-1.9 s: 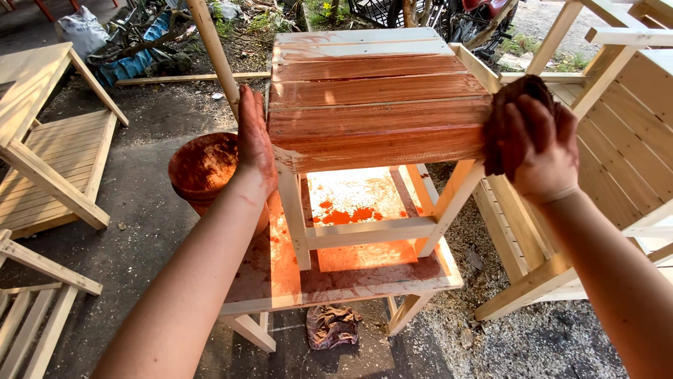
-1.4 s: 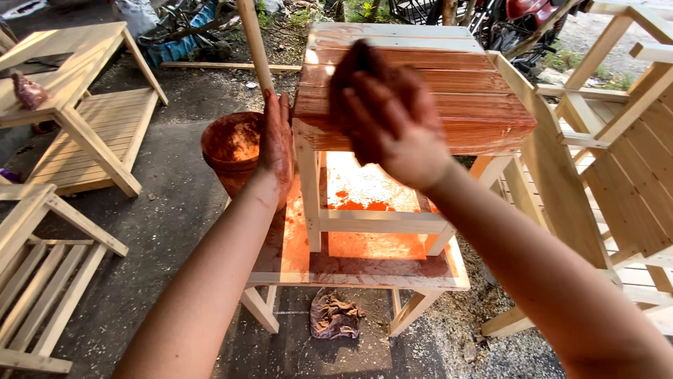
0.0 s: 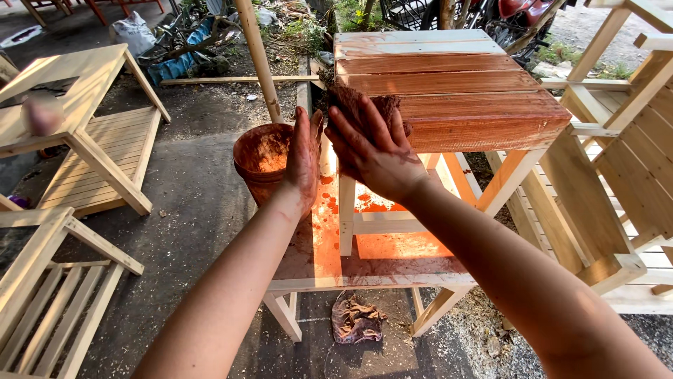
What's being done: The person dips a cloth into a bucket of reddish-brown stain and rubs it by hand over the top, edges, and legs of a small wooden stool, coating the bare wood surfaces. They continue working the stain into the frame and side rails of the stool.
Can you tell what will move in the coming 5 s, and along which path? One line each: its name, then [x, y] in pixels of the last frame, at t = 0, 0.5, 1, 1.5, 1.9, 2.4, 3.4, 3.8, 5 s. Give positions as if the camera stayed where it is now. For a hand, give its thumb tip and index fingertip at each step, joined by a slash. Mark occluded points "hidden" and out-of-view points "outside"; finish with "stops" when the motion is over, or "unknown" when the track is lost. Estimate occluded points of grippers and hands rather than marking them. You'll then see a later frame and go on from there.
dark reddish-brown stain-soaked cloth: [366, 114] [432, 133] [557, 142] [576, 135] [527, 132] [360, 141] [537, 139] [592, 116] [537, 141]
left hand: [297, 111]/[310, 105] [310, 114]/[316, 108] [315, 112]/[312, 107] [314, 112]/[307, 105] [312, 113]/[311, 114] [286, 112]/[333, 114] [302, 114]/[325, 109] [305, 113]/[323, 107] [309, 115]/[319, 108]
right hand: [345, 165]/[327, 129] [445, 163]/[415, 154] [553, 177]/[524, 155] [550, 152]/[575, 119] [485, 147]/[491, 132] [346, 174]/[327, 154] [509, 161]/[509, 138] [560, 121]/[578, 97] [518, 158]/[529, 132]

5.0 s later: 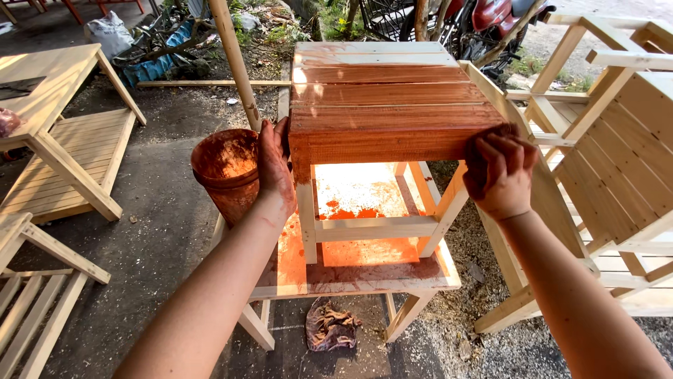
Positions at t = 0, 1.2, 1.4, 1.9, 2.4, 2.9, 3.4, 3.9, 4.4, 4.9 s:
dark reddish-brown stain-soaked cloth: [488, 152] [389, 147] [355, 149] [292, 180] [310, 150] [439, 149] [535, 153] [331, 138] [383, 138] [495, 138]
left hand: [264, 123]/[279, 115] [252, 117]/[291, 117] [252, 119]/[291, 117] [222, 114]/[273, 114] [239, 118]/[256, 108] [258, 117]/[265, 106] [259, 119]/[260, 108] [249, 120]/[251, 108] [260, 119]/[257, 105] [260, 118]/[256, 105]
right hand: [472, 167]/[480, 143] [364, 168]/[367, 148] [333, 174]/[329, 154] [289, 210]/[268, 192] [318, 175]/[288, 167] [435, 165]/[411, 156] [518, 171]/[505, 153] [331, 161]/[309, 149] [385, 158]/[360, 147] [487, 162]/[474, 140]

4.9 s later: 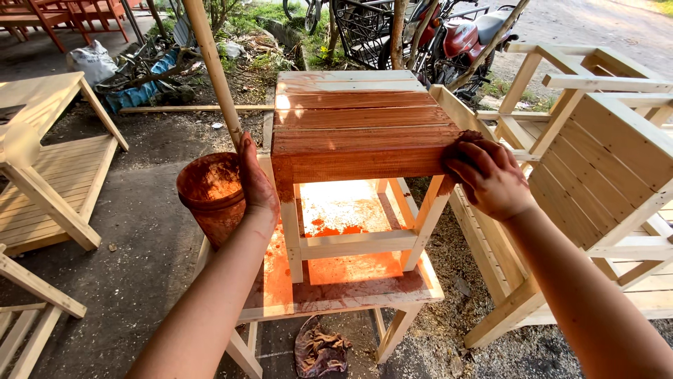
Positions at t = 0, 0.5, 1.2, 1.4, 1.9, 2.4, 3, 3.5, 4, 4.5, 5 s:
dark reddish-brown stain-soaked cloth: [466, 156] [377, 110] [301, 137] [327, 141] [437, 133] [455, 96] [284, 119] [294, 128] [400, 123] [433, 119] [367, 76]
left hand: [247, 143]/[243, 131] [241, 137]/[235, 126] [239, 121]/[246, 111] [235, 119]/[244, 109] [241, 118]/[245, 108] [238, 110]/[246, 103] [221, 97]/[237, 94] [225, 90]/[244, 91] [224, 94]/[242, 91] [215, 108]/[232, 107] [232, 100]/[248, 103]
right hand: [461, 178]/[447, 159] [370, 114]/[378, 81] [287, 147]/[286, 127] [310, 145]/[312, 137] [426, 136]/[423, 128] [446, 87]/[446, 73] [274, 126]/[273, 107] [285, 134]/[288, 125] [392, 125]/[392, 118] [426, 122]/[429, 115] [352, 78]/[357, 74]

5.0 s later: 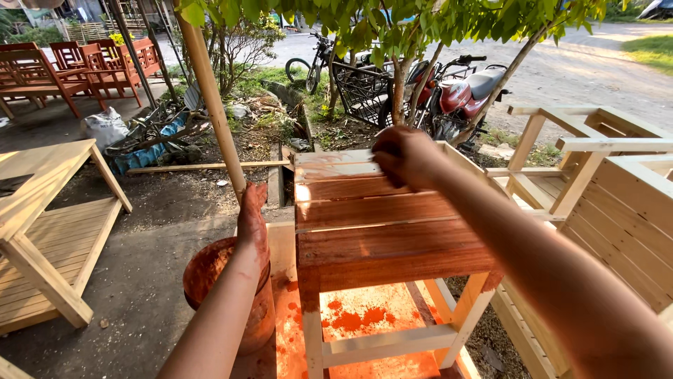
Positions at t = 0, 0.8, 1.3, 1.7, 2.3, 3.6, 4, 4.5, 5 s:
dark reddish-brown stain-soaked cloth: [390, 157] [353, 185] [440, 178] [444, 164] [297, 178] [392, 146] [303, 177] [344, 179] [441, 172]
left hand: [249, 184]/[263, 182] [257, 183]/[273, 182] [255, 178]/[265, 176] [274, 163]/[277, 165] [260, 171]/[269, 175] [259, 162]/[262, 163] [258, 160]/[274, 164] [265, 154]/[278, 162] [267, 150]/[279, 155]
right hand: [375, 160]/[379, 153] [347, 191]/[345, 184] [434, 181]/[431, 175] [430, 162]/[432, 155] [289, 190]/[287, 178] [381, 145]/[385, 144] [289, 181]/[288, 167] [337, 185]/[336, 179] [437, 174]/[438, 171]

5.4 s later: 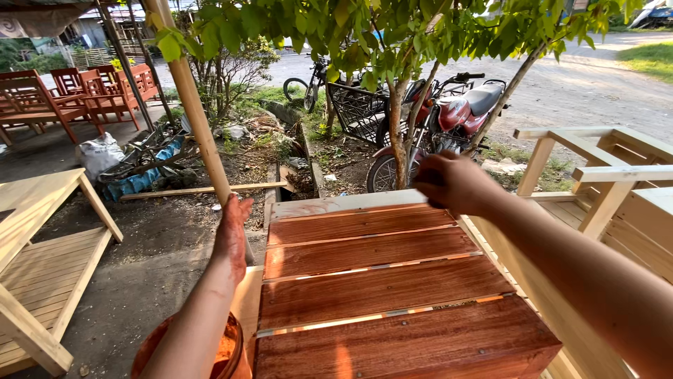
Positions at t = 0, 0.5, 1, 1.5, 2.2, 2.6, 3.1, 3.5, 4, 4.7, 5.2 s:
dark reddish-brown stain-soaked cloth: [430, 183] [305, 204] [288, 232] [311, 223] [462, 204] [339, 176] [281, 206] [317, 201] [425, 194] [277, 204] [329, 201]
left hand: [232, 195]/[245, 195] [228, 203]/[252, 203] [223, 207]/[245, 209] [228, 205]/[252, 206] [237, 202]/[261, 205] [239, 201]/[259, 204] [230, 204]/[257, 208] [230, 202]/[257, 206] [231, 202]/[256, 207] [229, 204]/[254, 207] [234, 199]/[260, 203]
right hand: [416, 189]/[419, 175] [296, 225]/[292, 211] [262, 248]/[263, 220] [299, 222]/[304, 223] [445, 194]/[445, 192] [326, 172]/[320, 165] [263, 213]/[278, 205] [307, 196]/[320, 197] [411, 189]/[426, 190] [264, 208]/[270, 200] [326, 209]/[317, 202]

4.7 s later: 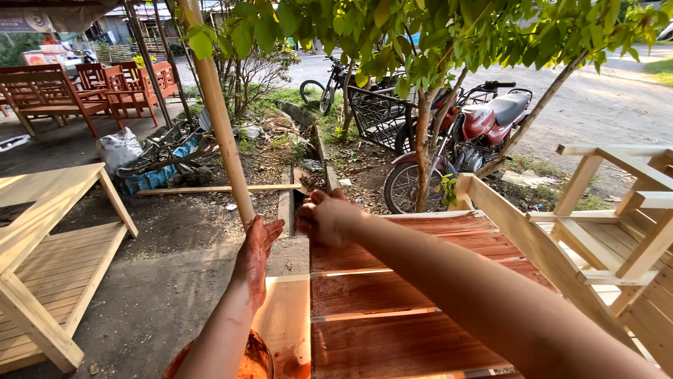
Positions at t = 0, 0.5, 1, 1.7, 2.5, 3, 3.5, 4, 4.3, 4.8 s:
dark reddish-brown stain-soaked cloth: [309, 220] [366, 219] [473, 210] [303, 238] [487, 221] [400, 212] [311, 256] [479, 236] [512, 223] [292, 293]
left hand: [259, 219]/[282, 221] [264, 214]/[289, 217] [267, 214]/[291, 219] [256, 223]/[284, 225] [260, 228]/[282, 231] [261, 230]/[287, 232] [259, 235]/[287, 237] [260, 236]/[283, 236] [257, 231]/[283, 233] [256, 240]/[284, 239]
right hand: [297, 225]/[301, 215] [362, 228]/[352, 219] [467, 218]/[459, 210] [290, 250]/[288, 236] [475, 221]/[476, 219] [391, 217]/[386, 205] [299, 273]/[305, 255] [466, 240]/[468, 232] [491, 223]/[493, 218] [278, 309]/[292, 294]

